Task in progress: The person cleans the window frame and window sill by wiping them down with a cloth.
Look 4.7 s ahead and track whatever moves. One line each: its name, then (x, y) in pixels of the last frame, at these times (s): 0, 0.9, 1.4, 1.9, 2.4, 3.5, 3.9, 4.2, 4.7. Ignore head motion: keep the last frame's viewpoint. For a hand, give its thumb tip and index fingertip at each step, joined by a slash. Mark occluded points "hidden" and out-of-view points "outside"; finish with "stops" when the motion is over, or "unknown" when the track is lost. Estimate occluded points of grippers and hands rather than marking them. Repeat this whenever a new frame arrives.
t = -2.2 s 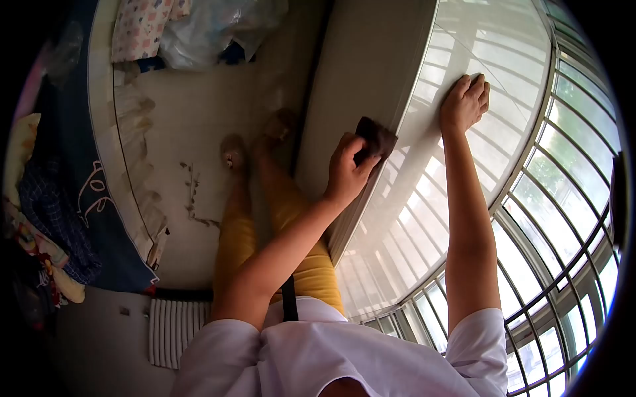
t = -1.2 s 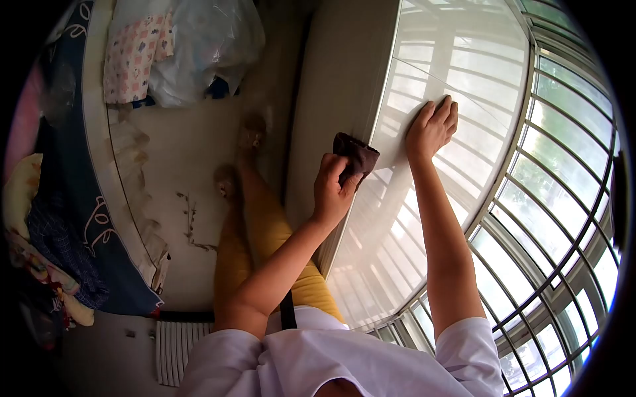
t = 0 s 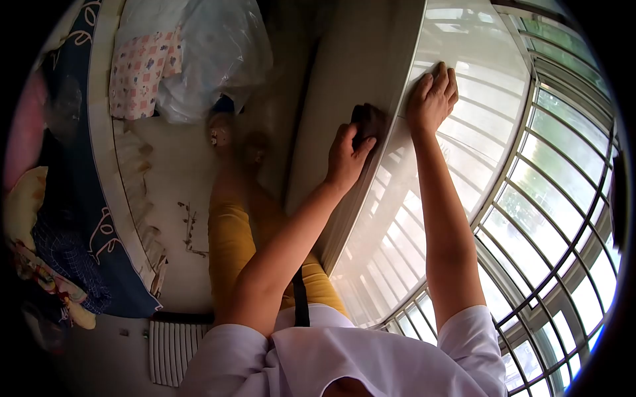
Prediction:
dark brown cloth: (368, 123) (344, 181) (385, 58) (380, 115) (364, 166) (381, 73) (372, 97) (397, 11) (393, 99)
left hand: (372, 139)/(363, 128) (346, 193)/(339, 186) (382, 73)/(373, 61) (384, 134)/(373, 127) (365, 178)/(359, 171) (377, 85)/(373, 81) (366, 106)/(364, 107) (389, 26)/(387, 20) (392, 121)/(386, 111)
right hand: (428, 75)/(443, 64) (428, 76)/(442, 63) (428, 78)/(443, 65) (427, 78)/(443, 64) (427, 78)/(443, 65) (433, 17)/(449, 13) unknown

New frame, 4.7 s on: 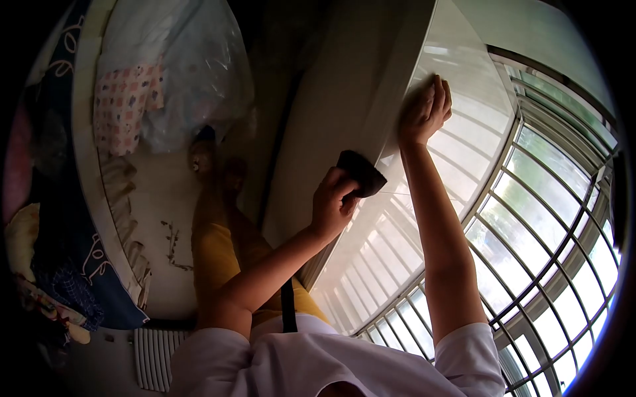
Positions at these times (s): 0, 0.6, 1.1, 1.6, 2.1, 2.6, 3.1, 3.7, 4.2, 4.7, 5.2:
dark brown cloth: (363, 174) (372, 136) (372, 137) (351, 116) (353, 130) (358, 111) (342, 124) (361, 96) (303, 109) (379, 148) (410, 56)
left hand: (360, 194)/(354, 188) (369, 158)/(362, 147) (368, 155)/(361, 152) (346, 123)/(360, 69) (339, 136)/(373, 89) (350, 119)/(375, 70) (347, 133)/(351, 84) (358, 110)/(382, 72) (290, 99)/(336, 61) (380, 163)/(383, 148) (412, 68)/(409, 53)

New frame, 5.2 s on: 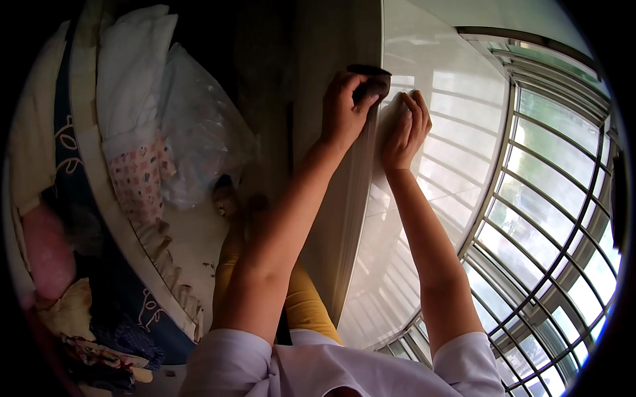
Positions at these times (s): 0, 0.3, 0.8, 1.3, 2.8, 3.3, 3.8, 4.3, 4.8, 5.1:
dark brown cloth: (371, 82) (363, 173) (367, 151) (374, 75) (370, 61) (356, 115) (365, 30) (375, 45) (376, 69) (375, 30)
left hand: (376, 94)/(370, 80) (364, 183)/(363, 173) (366, 159)/(365, 150) (373, 83)/(368, 73) (370, 75)/(371, 59) (360, 126)/(355, 116) (364, 40)/(359, 27) (371, 54)/(373, 43) (372, 82)/(376, 67) (368, 41)/(374, 26)
right hand: (411, 114)/(404, 94) (408, 113)/(404, 93) (405, 111)/(404, 93) (404, 112)/(403, 94) (419, 45)/(431, 37) stops

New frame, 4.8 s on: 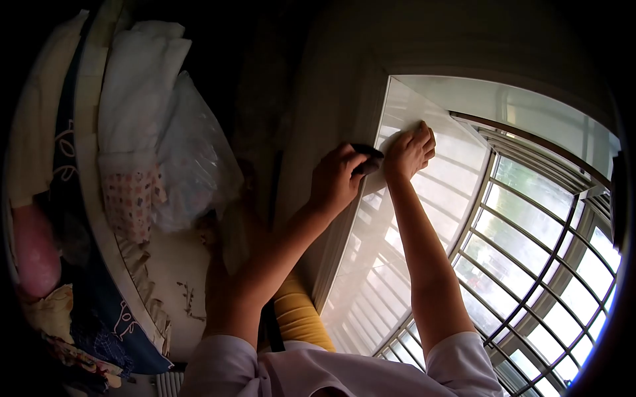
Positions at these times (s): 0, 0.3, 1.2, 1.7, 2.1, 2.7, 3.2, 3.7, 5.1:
dark brown cloth: (367, 159) (374, 121) (364, 80) (357, 104) (368, 55) (388, 45) (432, 37) (367, 87) (373, 52)
left hand: (361, 170)/(366, 158) (365, 131)/(374, 118) (358, 85)/(358, 73) (351, 111)/(352, 99) (361, 56)/(362, 46) (382, 56)/(392, 37) (418, 48)/(435, 31) (363, 97)/(370, 84) (369, 59)/(373, 48)

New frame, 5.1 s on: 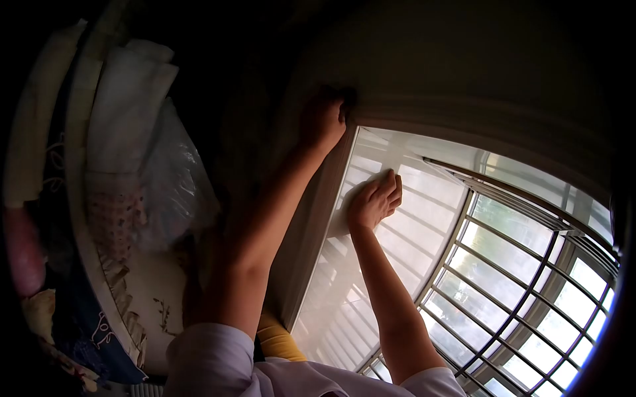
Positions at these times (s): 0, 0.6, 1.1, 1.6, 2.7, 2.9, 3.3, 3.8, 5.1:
dark brown cloth: (346, 99) (363, 112) (350, 106) (348, 118) (344, 130) (345, 136) (348, 124) (343, 122) (341, 120)
left hand: (341, 106)/(347, 95) (365, 126)/(372, 116) (347, 112)/(348, 102) (348, 128)/(352, 122) (344, 141)/(352, 133) (345, 145)/(350, 139) (348, 128)/(351, 121) (348, 124)/(343, 116) (344, 124)/(342, 117)

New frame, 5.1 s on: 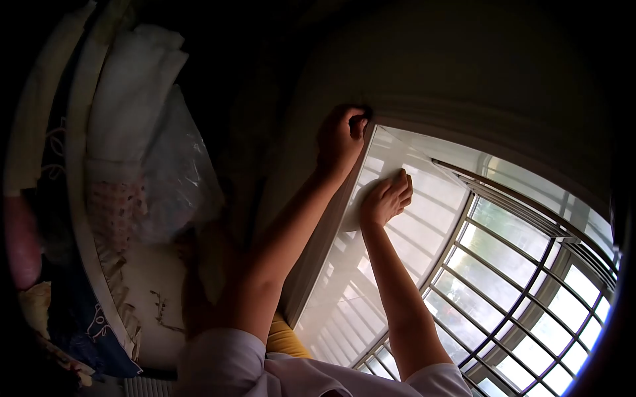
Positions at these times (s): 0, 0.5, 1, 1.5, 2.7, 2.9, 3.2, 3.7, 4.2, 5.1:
dark brown cloth: (358, 117) (355, 109) (360, 104) (366, 90) (365, 98) (371, 92) (366, 96) (361, 103) (369, 99) (354, 96)
left hand: (361, 121)/(359, 115) (354, 111)/(353, 103) (353, 108)/(353, 97) (362, 90)/(371, 84) (363, 95)/(371, 91) (370, 103)/(377, 100) (364, 99)/(373, 97) (354, 101)/(362, 96) (363, 100)/(372, 97) (355, 102)/(359, 93)

